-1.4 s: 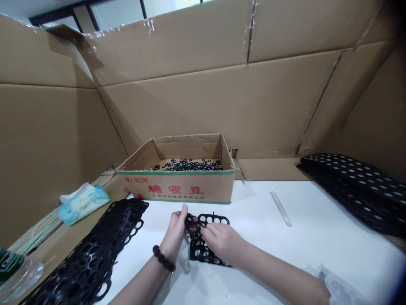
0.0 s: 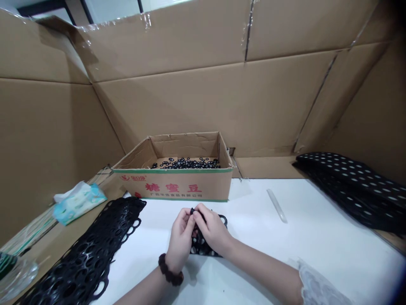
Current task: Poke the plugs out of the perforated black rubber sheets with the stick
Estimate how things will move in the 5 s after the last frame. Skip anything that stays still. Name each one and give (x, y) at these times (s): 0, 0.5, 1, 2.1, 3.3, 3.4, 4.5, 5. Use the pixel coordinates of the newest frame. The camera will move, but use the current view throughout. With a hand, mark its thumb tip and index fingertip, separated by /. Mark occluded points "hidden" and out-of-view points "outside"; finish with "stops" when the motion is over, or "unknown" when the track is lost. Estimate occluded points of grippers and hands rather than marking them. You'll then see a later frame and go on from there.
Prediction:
black rubber sheet with open holes: (200, 235) (207, 234) (202, 235) (50, 290) hidden hidden hidden hidden
black rubber sheet with pale plugs: hidden hidden hidden hidden hidden hidden (358, 178) (344, 186)
small black rubber rings: (193, 211) (226, 172) (202, 159) hidden hidden hidden hidden hidden
left hand: (196, 215)/(198, 216) (190, 211)/(192, 214) (181, 212)/(185, 218) outside unknown
right hand: (196, 213)/(197, 221) (233, 164)/(224, 160) (205, 164)/(200, 160) (109, 209)/(114, 204) (370, 184)/(385, 179) (382, 185)/outside unknown

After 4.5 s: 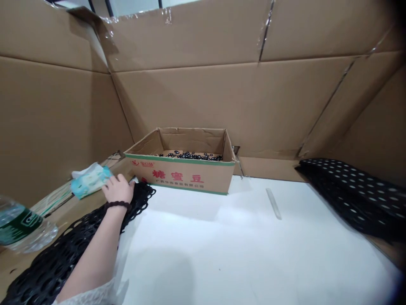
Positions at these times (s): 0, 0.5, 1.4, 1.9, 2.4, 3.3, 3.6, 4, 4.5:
black rubber sheet with pale plugs: (355, 182) (339, 187) (290, 201) (254, 206) (234, 228) (232, 227) (233, 232) stops
white plastic stick: (273, 203) (273, 203) (273, 203) (273, 203) (272, 198) (258, 215) (256, 202) (223, 208) (217, 207)
left hand: (135, 182)/(124, 180) (140, 188)/(136, 186) (184, 205)/(185, 193) (197, 215)/(199, 218) (204, 229)/(203, 218) (193, 209)/(197, 205) (195, 211)/(200, 207) (196, 208)/(198, 208) (199, 207)/(197, 207)

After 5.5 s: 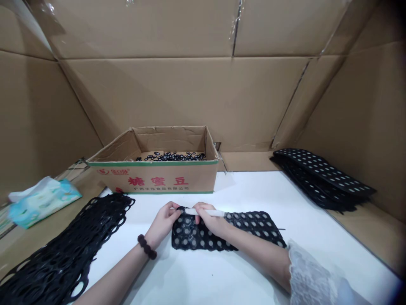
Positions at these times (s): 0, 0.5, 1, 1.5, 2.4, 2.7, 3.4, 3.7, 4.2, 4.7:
white plastic stick: (204, 212) (206, 210) (202, 216) (198, 214) (207, 214) (205, 214) (203, 215) (197, 220) (210, 212) (211, 221)
left hand: (183, 210)/(181, 210) (182, 209)/(181, 210) (182, 211)/(182, 212) (184, 211)/(181, 213) (184, 215)/(181, 216) (183, 212)/(181, 216) (182, 211)/(180, 216) (181, 214)/(181, 216) (192, 219)/(189, 222) (185, 215)/(183, 220)
right hand: (198, 206)/(200, 223) (200, 204)/(201, 222) (194, 209)/(195, 224) (192, 207)/(193, 215) (199, 210)/(199, 223) (198, 207)/(198, 221) (196, 209)/(196, 223) (190, 213)/(192, 221) (204, 209)/(207, 222) (201, 216)/(200, 229)

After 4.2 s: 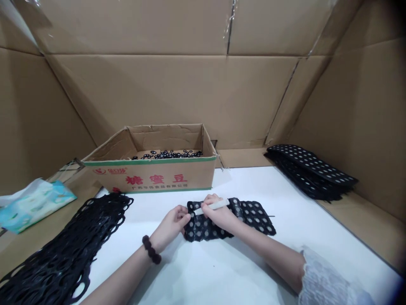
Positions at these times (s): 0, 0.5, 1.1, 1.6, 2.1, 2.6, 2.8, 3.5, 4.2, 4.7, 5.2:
black rubber sheet with pale plugs: (228, 219) (225, 218) (224, 218) (224, 219) (226, 222) (226, 222) (226, 222) (225, 225) (223, 228) stops
white plastic stick: (211, 207) (211, 216) (207, 214) (201, 221) (212, 215) (203, 218) (202, 218) (209, 206) (209, 208) (208, 212) (211, 210)
left hand: (193, 215)/(190, 218) (186, 211)/(184, 217) (186, 215)/(180, 217) (187, 215)/(184, 218) (184, 212)/(180, 215) (181, 221)/(175, 223) (182, 219)/(174, 224) (182, 223)/(180, 224) (178, 221)/(184, 211) (177, 204)/(178, 212) (175, 200)/(180, 213)
right hand: (204, 205)/(208, 217) (202, 211)/(201, 224) (198, 209)/(198, 221) (194, 215)/(194, 220) (200, 207)/(200, 219) (194, 213)/(192, 226) (193, 214)/(193, 226) (199, 202)/(200, 214) (199, 203)/(197, 212) (198, 206)/(195, 214) (200, 204)/(193, 213)

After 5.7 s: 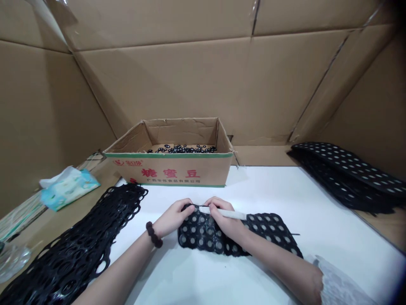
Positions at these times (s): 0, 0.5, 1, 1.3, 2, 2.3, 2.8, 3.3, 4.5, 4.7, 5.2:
black rubber sheet with pale plugs: (237, 232) (236, 232) (236, 228) (234, 228) (233, 228) (235, 228) (237, 226) (235, 227) (237, 226) (238, 224) (236, 223)
white plastic stick: (223, 213) (221, 212) (213, 216) (221, 208) (220, 211) (215, 213) (220, 206) (216, 216) (211, 230) (214, 221) (222, 209)
left hand: (196, 206)/(194, 214) (197, 207)/(195, 213) (198, 209)/(198, 212) (196, 202)/(194, 207) (197, 212)/(197, 214) (197, 212)/(196, 214) (196, 210)/(198, 211) (194, 223)/(196, 216) (192, 218)/(189, 218) (195, 217)/(193, 217) (196, 216)/(196, 213)
right hand: (211, 204)/(207, 210) (211, 205)/(212, 215) (206, 206)/(205, 212) (212, 204)/(217, 216) (211, 206)/(215, 216) (208, 206)/(209, 217) (211, 201)/(215, 215) (205, 212)/(207, 226) (202, 217)/(203, 222) (204, 211)/(206, 217) (211, 200)/(211, 216)

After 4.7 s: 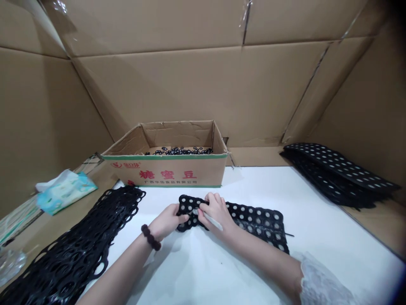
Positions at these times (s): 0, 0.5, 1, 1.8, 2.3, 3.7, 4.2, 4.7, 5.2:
white plastic stick: (211, 219) (217, 208) (219, 208) (219, 215) (217, 208) (202, 206) (201, 207) (200, 206) (214, 207)
left hand: (191, 216)/(190, 217) (193, 215)/(192, 212) (188, 203)/(185, 195) (197, 216)/(201, 217) (188, 215)/(194, 214) (184, 220)/(184, 224) (185, 219)/(182, 224) (182, 218)/(182, 223) (187, 225)/(192, 218)
right hand: (200, 210)/(203, 216) (207, 199)/(208, 215) (213, 196)/(207, 211) (204, 204)/(201, 217) (206, 203)/(211, 206) (198, 208)/(202, 204) (198, 208)/(201, 205) (197, 213)/(199, 208) (208, 207)/(212, 204)

